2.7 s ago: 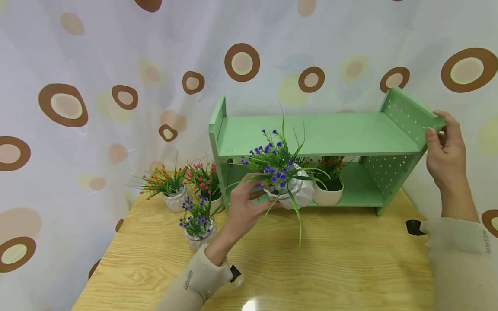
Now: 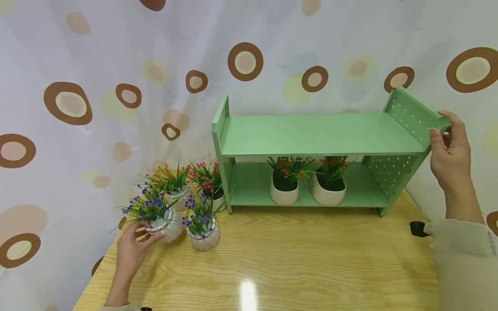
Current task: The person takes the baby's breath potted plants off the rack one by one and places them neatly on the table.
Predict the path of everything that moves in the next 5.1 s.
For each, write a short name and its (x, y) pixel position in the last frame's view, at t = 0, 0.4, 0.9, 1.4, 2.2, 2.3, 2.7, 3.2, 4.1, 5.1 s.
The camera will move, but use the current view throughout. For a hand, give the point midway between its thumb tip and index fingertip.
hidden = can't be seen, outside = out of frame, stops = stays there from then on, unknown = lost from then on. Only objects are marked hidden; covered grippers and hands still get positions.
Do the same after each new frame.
left hand: (167, 228) (169, 228) (173, 229) (172, 229) (167, 209) (176, 207) (252, 194) (285, 186) (286, 187) (282, 193)

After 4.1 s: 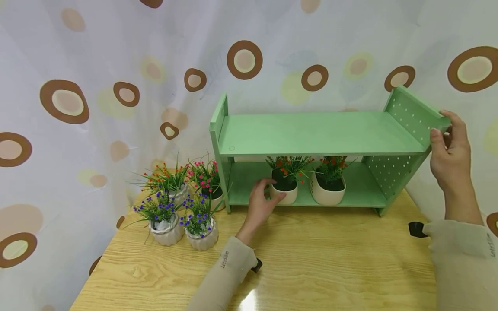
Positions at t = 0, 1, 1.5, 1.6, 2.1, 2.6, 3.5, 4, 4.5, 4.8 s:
orange flowers in smooth cream pot: (285, 182) (282, 184) (275, 193) (273, 195) (260, 207) (253, 217) (252, 224) (254, 230) stops
left hand: (285, 186) (281, 193) (273, 204) (270, 207) (257, 220) (252, 229) (250, 236) (251, 238) (249, 239) (248, 240)

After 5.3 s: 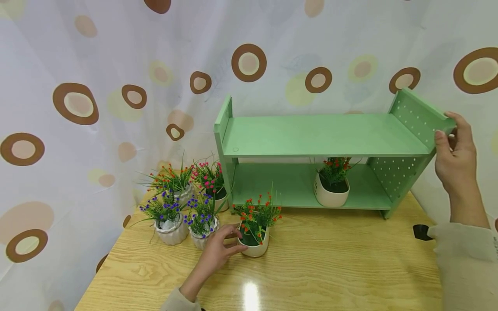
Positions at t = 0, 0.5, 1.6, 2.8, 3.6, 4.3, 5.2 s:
red-orange flowers in smooth cream pot: (333, 183) (333, 183) (333, 183) (333, 183) (332, 183) (329, 186) (319, 204)
left hand: (251, 240) (252, 237) (234, 130) stops
right hand: (441, 124) (441, 124) (441, 124) (394, 167) (341, 187) (341, 195) (335, 215)

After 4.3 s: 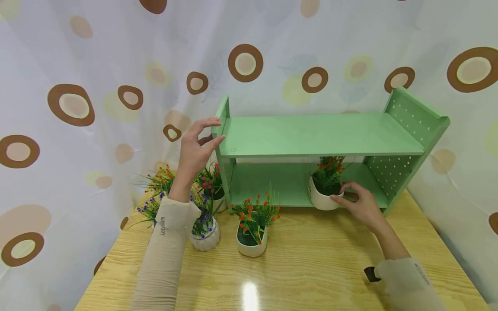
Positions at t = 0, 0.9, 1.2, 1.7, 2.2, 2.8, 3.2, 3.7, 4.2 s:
red-orange flowers in smooth cream pot: (327, 185) (317, 203) (313, 210) (309, 219) (306, 226) stops
right hand: (339, 193) (333, 213) (330, 219) (326, 227) (322, 232) (321, 235) stops

